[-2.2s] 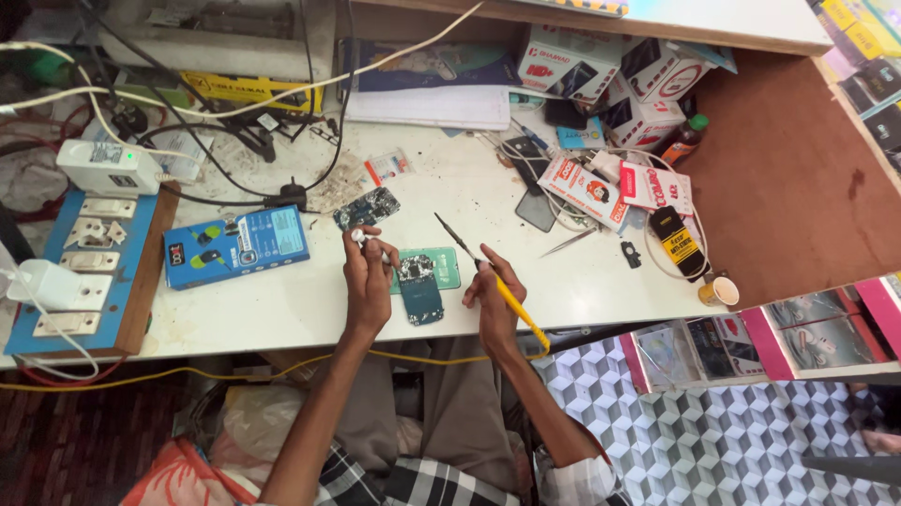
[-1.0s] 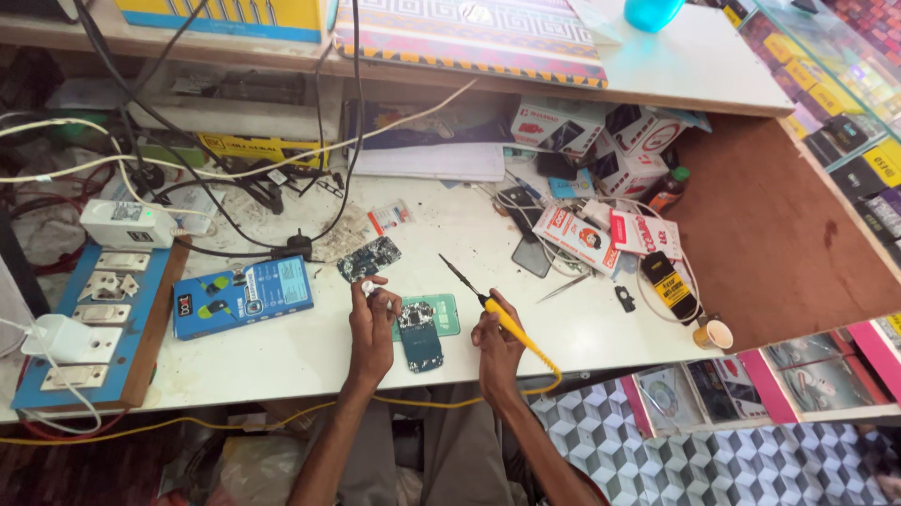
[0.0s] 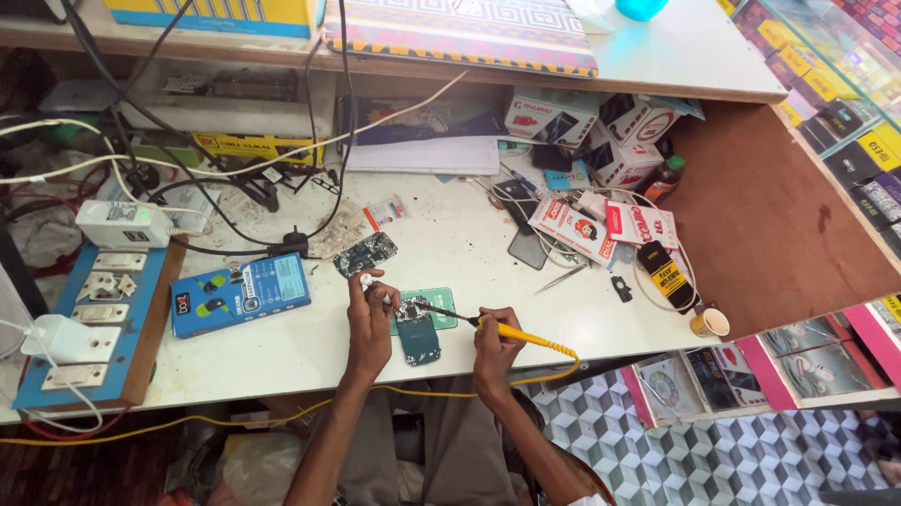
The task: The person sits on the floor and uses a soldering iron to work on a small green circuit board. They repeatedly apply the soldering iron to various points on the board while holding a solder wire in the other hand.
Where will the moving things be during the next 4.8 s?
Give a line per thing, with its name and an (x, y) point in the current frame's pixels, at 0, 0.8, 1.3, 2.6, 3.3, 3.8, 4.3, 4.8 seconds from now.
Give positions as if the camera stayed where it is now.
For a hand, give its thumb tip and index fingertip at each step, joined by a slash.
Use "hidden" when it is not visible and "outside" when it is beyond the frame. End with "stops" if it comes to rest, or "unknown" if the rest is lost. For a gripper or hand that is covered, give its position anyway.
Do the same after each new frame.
dark teal circuit board: (417, 332) (417, 332) (417, 332) (422, 321) (429, 318) stops
right hand: (488, 314)/(484, 317) (487, 314)/(484, 320) (486, 313)/(485, 319) (483, 318)/(483, 323) (496, 311)/(494, 325) (490, 310)/(490, 326) (488, 318)/(490, 334) (484, 327)/(490, 342)

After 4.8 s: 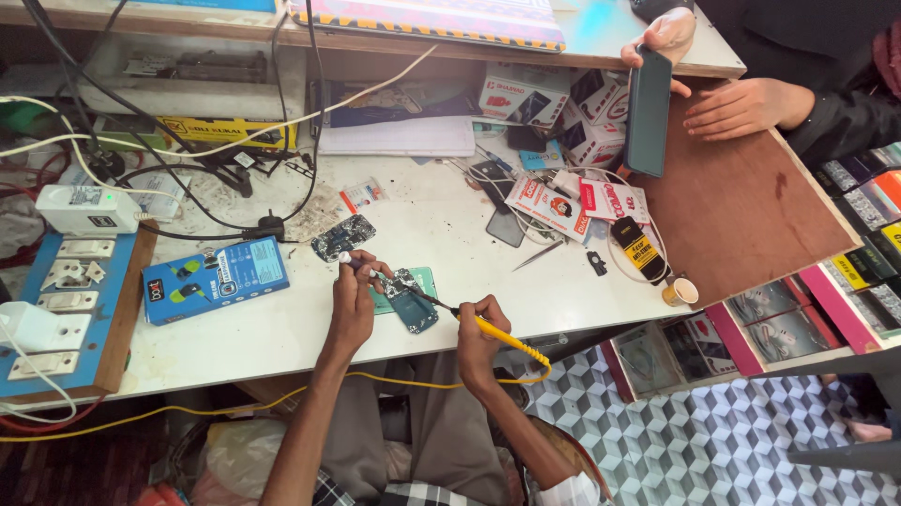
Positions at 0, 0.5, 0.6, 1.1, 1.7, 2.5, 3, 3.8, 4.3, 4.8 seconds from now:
yellow soldering iron: (479, 323) (479, 326) (479, 323) (478, 328) (476, 333) (494, 318) (488, 303) (480, 296) (485, 312) (487, 315)
small solder wire tube: (351, 261) (335, 275) (340, 267) (334, 283) (328, 302) hidden hidden (346, 251) (362, 247) (359, 250)
left hand: (365, 261)/(374, 264) (355, 270)/(360, 266) (355, 277)/(355, 275) (359, 312)/(369, 292) (364, 318)/(377, 304) (413, 339)/(415, 317) (404, 328)/(412, 307) (357, 252)/(369, 239) (373, 247)/(380, 247) (373, 247)/(380, 256)
right hand: (466, 306)/(472, 321) (466, 307)/(469, 319) (466, 310)/(468, 322) (463, 305)/(468, 319) (462, 307)/(466, 322) (489, 297)/(489, 304) (471, 288)/(482, 284) (466, 292)/(469, 282) (474, 297)/(478, 305) (474, 298)/(480, 312)

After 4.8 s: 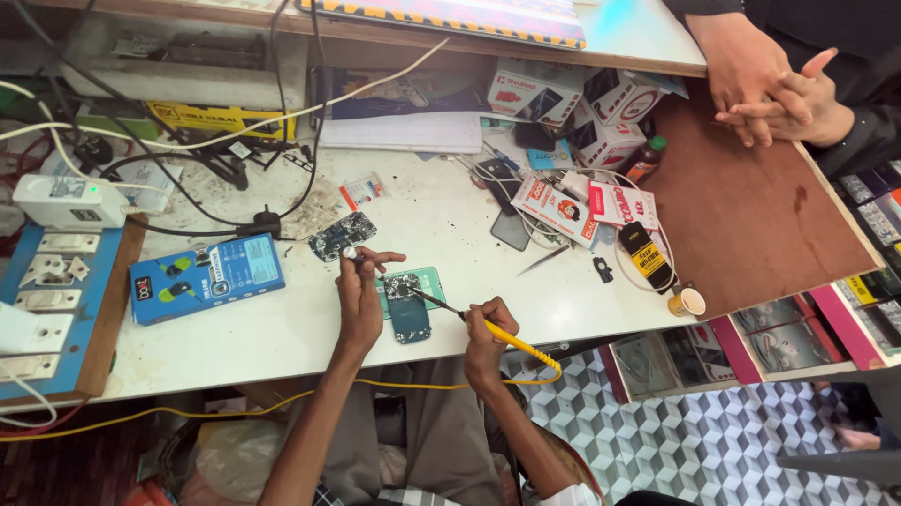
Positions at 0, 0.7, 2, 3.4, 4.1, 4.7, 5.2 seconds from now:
yellow soldering iron: (486, 325) (486, 330) (489, 308) (501, 294) (484, 309) stops
small solder wire tube: (355, 257) (360, 267) (369, 278) (364, 279) (369, 278) stops
left hand: (370, 255)/(376, 263) (374, 268)/(361, 238) (381, 282)/(374, 250) (378, 283)/(371, 258) (379, 282)/(370, 247) stops
right hand: (473, 307)/(479, 321) (470, 312)/(477, 329) (473, 298)/(487, 291) (498, 286)/(493, 279) (472, 292)/(476, 306) stops

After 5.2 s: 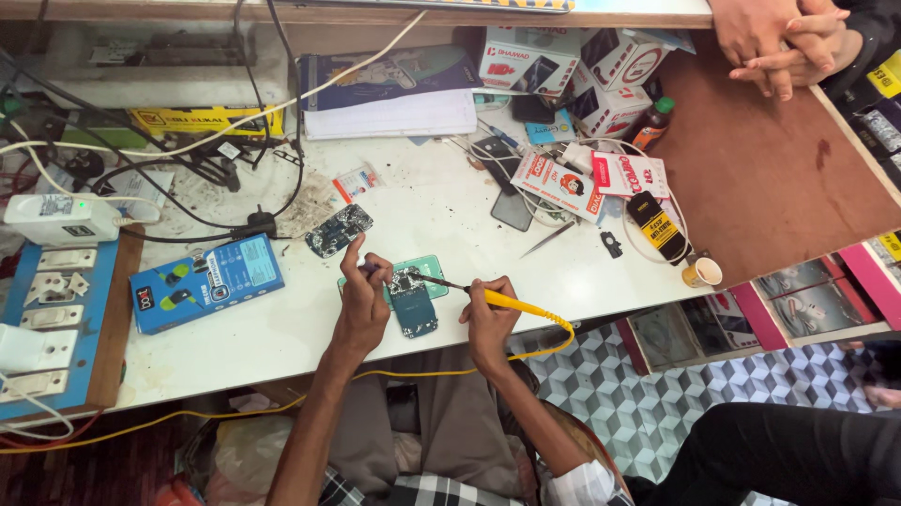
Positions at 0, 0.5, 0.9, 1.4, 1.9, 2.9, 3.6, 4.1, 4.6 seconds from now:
yellow soldering iron: (490, 297) (509, 289) (540, 313) (520, 272) (499, 289) stops
right hand: (476, 279)/(481, 294) (501, 272)/(499, 286) (555, 299)/(544, 307) (513, 253)/(510, 270) (485, 274)/(487, 287) stops

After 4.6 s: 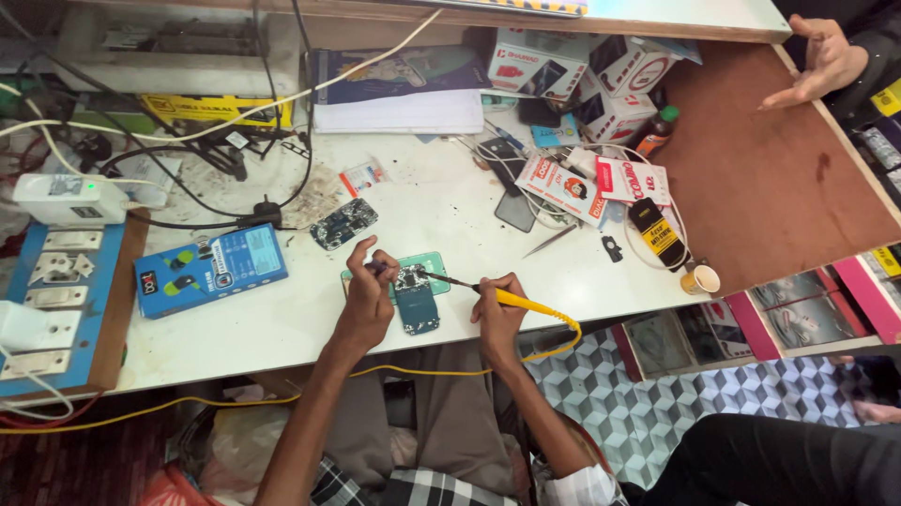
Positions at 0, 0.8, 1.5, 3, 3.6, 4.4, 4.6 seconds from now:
right hand: (484, 277)/(489, 291) (484, 277)/(489, 292) (487, 280)/(494, 294) (489, 294)/(500, 309) (487, 291)/(502, 308) (492, 282)/(501, 298) (490, 283)/(497, 298)

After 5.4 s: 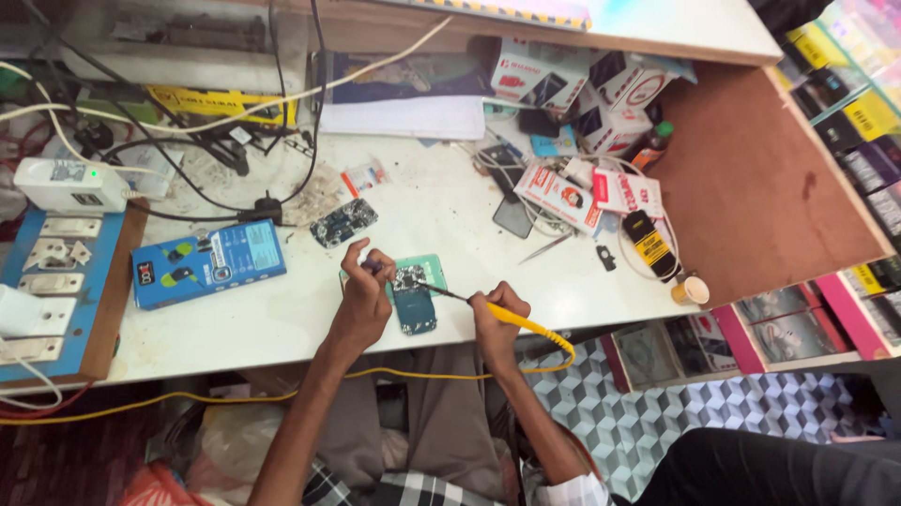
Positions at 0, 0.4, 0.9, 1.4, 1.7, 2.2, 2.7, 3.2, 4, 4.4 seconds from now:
yellow soldering iron: (493, 309) (474, 288) (496, 295) (483, 309) (484, 313) (475, 324) (480, 297) (517, 299) (558, 277) (518, 281)
left hand: (384, 272)/(372, 245) (380, 276)/(370, 245) (382, 273)/(372, 242) (385, 267)/(372, 238) (383, 268)/(370, 234) (377, 271)/(359, 225) (376, 269)/(353, 222) (373, 275)/(352, 232) (374, 273)/(361, 238) (372, 279)/(365, 241)
right hand: (478, 292)/(492, 310) (458, 271)/(473, 297) (479, 285)/(491, 282) (465, 295)/(476, 308) (467, 301)/(482, 318) (461, 307)/(467, 321) (469, 294)/(471, 279) (503, 293)/(518, 273) (523, 276)/(568, 247) (515, 275)/(511, 256)

